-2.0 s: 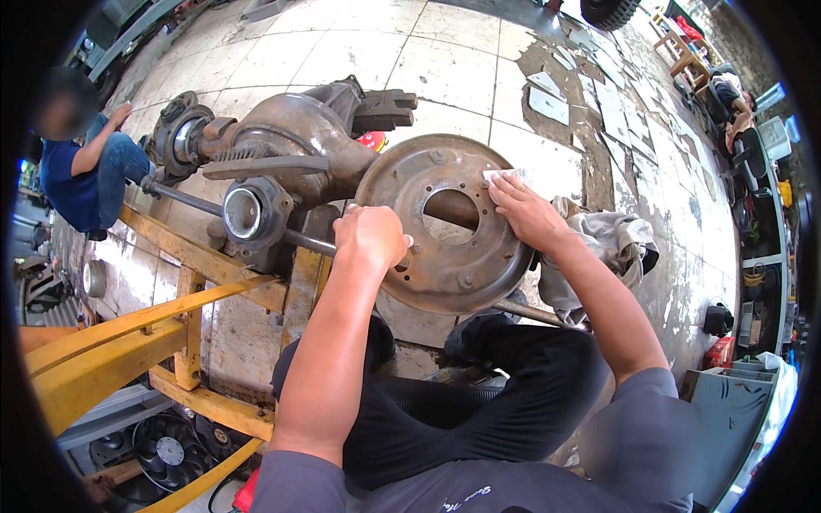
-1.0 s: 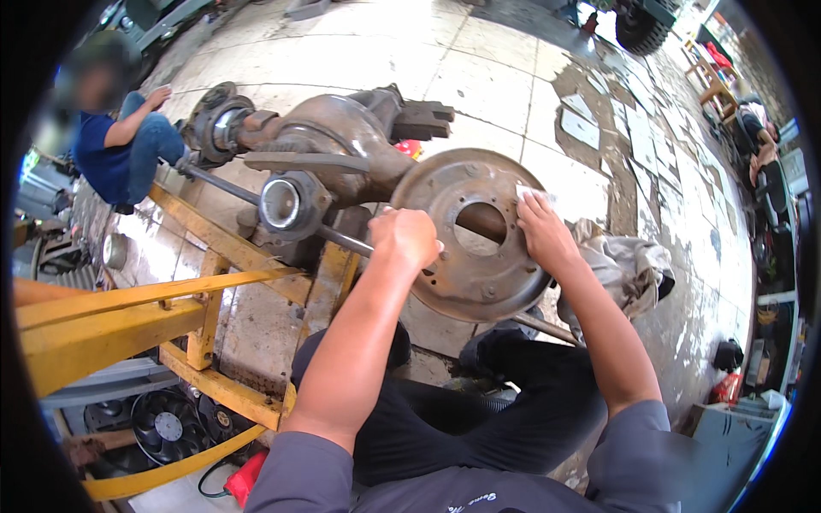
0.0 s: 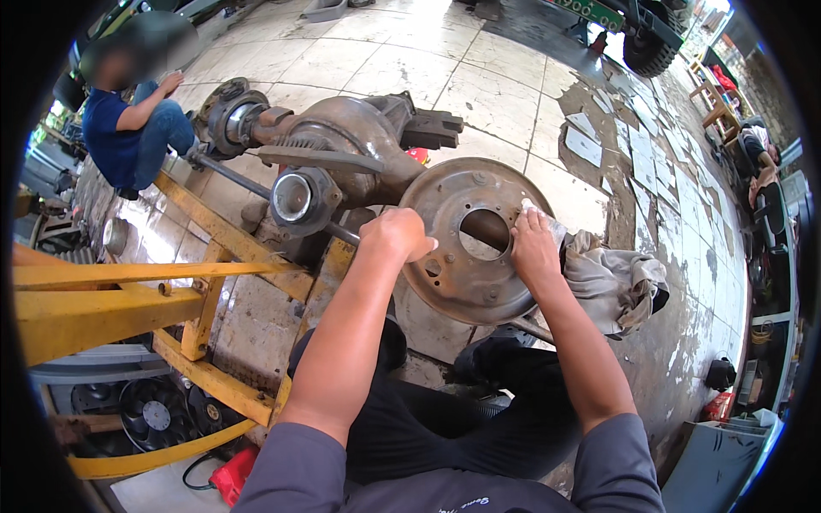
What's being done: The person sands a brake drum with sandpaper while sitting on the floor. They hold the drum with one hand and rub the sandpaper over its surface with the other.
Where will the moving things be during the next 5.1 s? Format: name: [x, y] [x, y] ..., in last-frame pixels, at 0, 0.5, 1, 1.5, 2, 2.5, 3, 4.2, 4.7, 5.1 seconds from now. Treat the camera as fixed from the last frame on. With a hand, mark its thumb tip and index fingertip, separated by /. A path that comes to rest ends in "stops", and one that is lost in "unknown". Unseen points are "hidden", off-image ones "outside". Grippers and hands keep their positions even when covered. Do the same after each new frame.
red sandpaper with white backing: [541, 218] [541, 218] [535, 207] [544, 215] [543, 223] [547, 215] [550, 214] [546, 212] [546, 224] [569, 210]
right hand: [515, 230]/[524, 211] [514, 230]/[525, 212] [530, 216]/[534, 202] [528, 233]/[528, 215] [532, 240]/[530, 220] [535, 242]/[533, 223] [538, 238]/[538, 218] [533, 235]/[531, 216] [535, 242]/[532, 225] [560, 216]/[560, 202]

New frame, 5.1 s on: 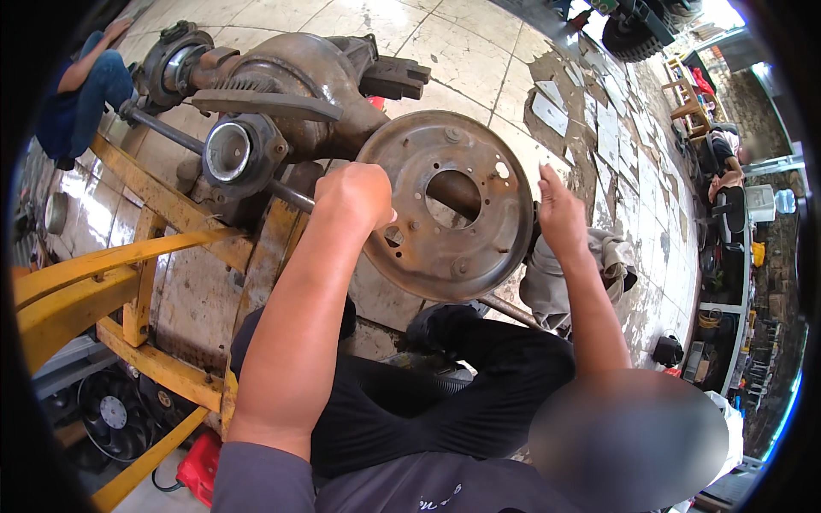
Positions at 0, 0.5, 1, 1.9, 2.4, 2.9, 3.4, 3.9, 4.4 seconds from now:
red sandpaper with white backing: [546, 178] [525, 188] [524, 188] [521, 190] [519, 186] [522, 186] [513, 192] [511, 195] [505, 192]
left hand: [391, 219]/[364, 204] [389, 217]/[364, 201] [387, 220]/[362, 202] [376, 213]/[356, 185] stops
right hand: [537, 184]/[537, 168] [511, 203]/[512, 184] [510, 206]/[512, 190] [500, 207]/[500, 187] [495, 205]/[495, 186] [500, 208]/[498, 189] [503, 215]/[499, 195] stops

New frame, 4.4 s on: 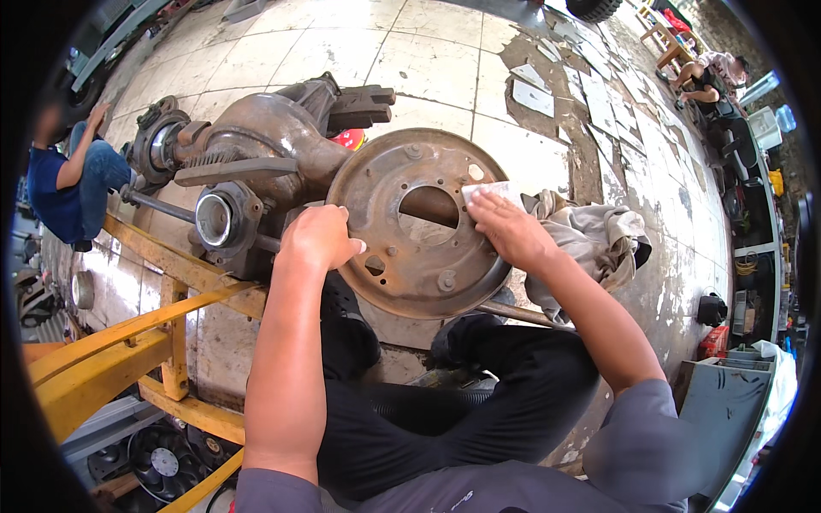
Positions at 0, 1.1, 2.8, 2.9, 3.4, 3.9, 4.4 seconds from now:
red sandpaper with white backing: [486, 194] [495, 181] [503, 193] [497, 201] [425, 219] [362, 226] [361, 210]
grey cloth rag: [595, 241] [595, 241] [595, 241] [595, 241] [595, 241] [575, 249] [562, 216]
left hand: [358, 247]/[338, 228] [360, 247]/[341, 225] [359, 242]/[338, 219] [389, 217]/[369, 185] [410, 224]/[411, 223] [350, 226]/[326, 191] [387, 266]/[370, 207]
right hand: [485, 219]/[476, 199] [488, 207]/[483, 188] [508, 192]/[498, 187] [532, 185]/[507, 177] [505, 221]/[499, 208] [570, 220]/[568, 199] [470, 160]/[471, 142]

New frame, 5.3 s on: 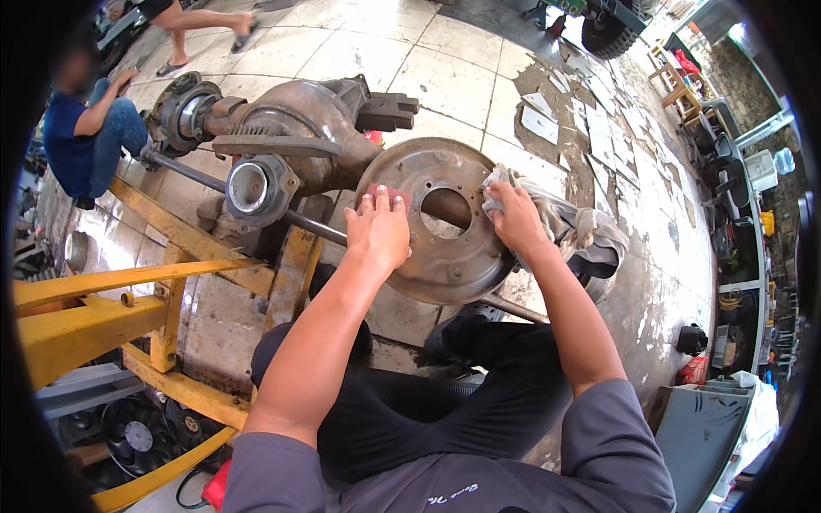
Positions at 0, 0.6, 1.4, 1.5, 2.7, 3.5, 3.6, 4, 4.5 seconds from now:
grey cloth rag: [567, 231] [571, 237] [580, 241] [580, 242] [572, 229] [541, 230] [552, 243] [578, 236] [565, 228]
right hand: [496, 211]/[495, 189] [486, 221]/[479, 203] [511, 206]/[504, 186] [514, 196]/[509, 177] [491, 172]/[483, 163] [499, 171]/[494, 171] [512, 188]/[505, 187] [524, 231]/[518, 215] [519, 192]/[513, 185]

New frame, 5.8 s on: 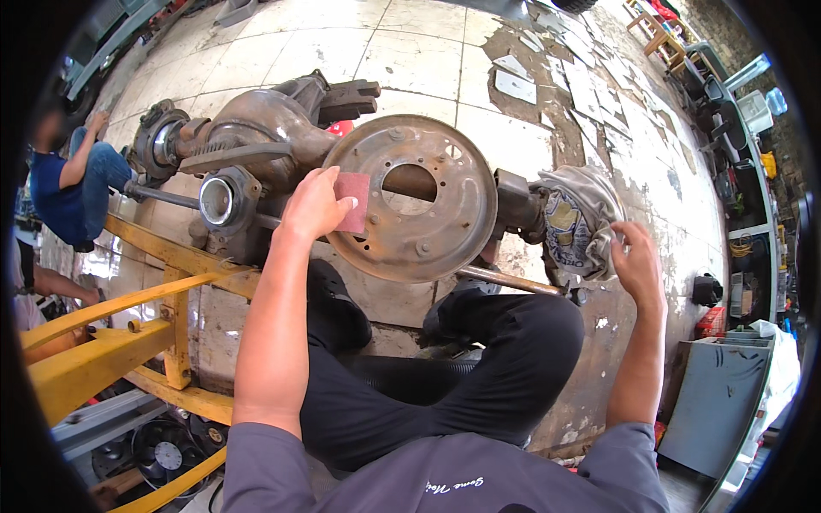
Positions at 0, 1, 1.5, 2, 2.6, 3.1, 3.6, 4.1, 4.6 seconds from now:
red sandpaper with white backing: [349, 203] [373, 218] [430, 187] [442, 188] [418, 152] [402, 156] stops
left hand: [351, 204]/[338, 170] [379, 224]/[374, 206] [379, 206]/[366, 155] [356, 222]/[337, 184] [371, 237]/[344, 200] [373, 244]/[346, 206] [372, 246]/[352, 217] stops
right hand: [615, 240]/[614, 228] [421, 236]/[420, 201] [440, 212]/[444, 202] [451, 209]/[452, 183] [422, 169]/[417, 150] [406, 174]/[406, 156] [413, 169]/[414, 153] [408, 172]/[409, 156] [403, 172]/[406, 161]

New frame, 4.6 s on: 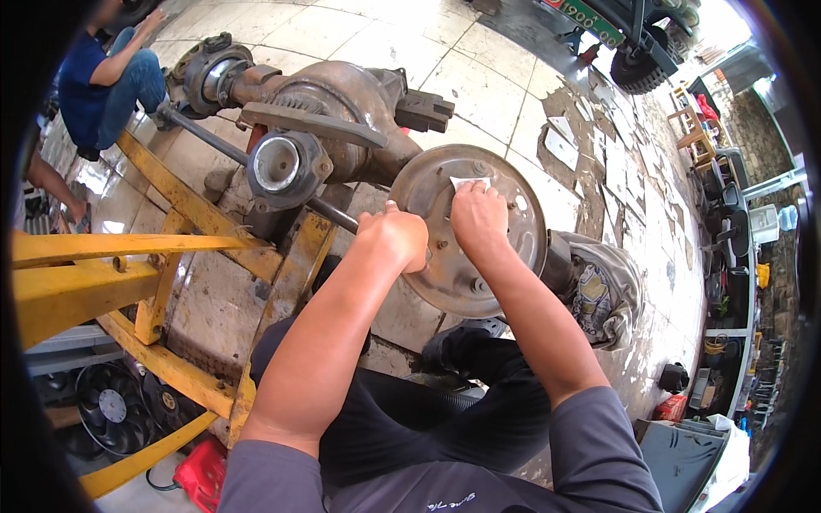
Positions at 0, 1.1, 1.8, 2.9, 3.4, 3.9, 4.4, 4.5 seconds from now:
red sandpaper with white backing: [471, 186] [495, 187] [467, 187] [478, 190] [489, 190] [489, 187] [484, 186] [469, 194]
left hand: [420, 267]/[405, 233] [422, 268]/[398, 218] [426, 265]/[402, 228] [414, 259]/[384, 245] stops
right hand: [465, 202]/[470, 193] [481, 210]/[484, 184] [461, 211]/[460, 181] [471, 209]/[478, 183] [476, 209]/[483, 184] [473, 208]/[478, 182] [471, 211]/[472, 182] [469, 215]/[471, 187]

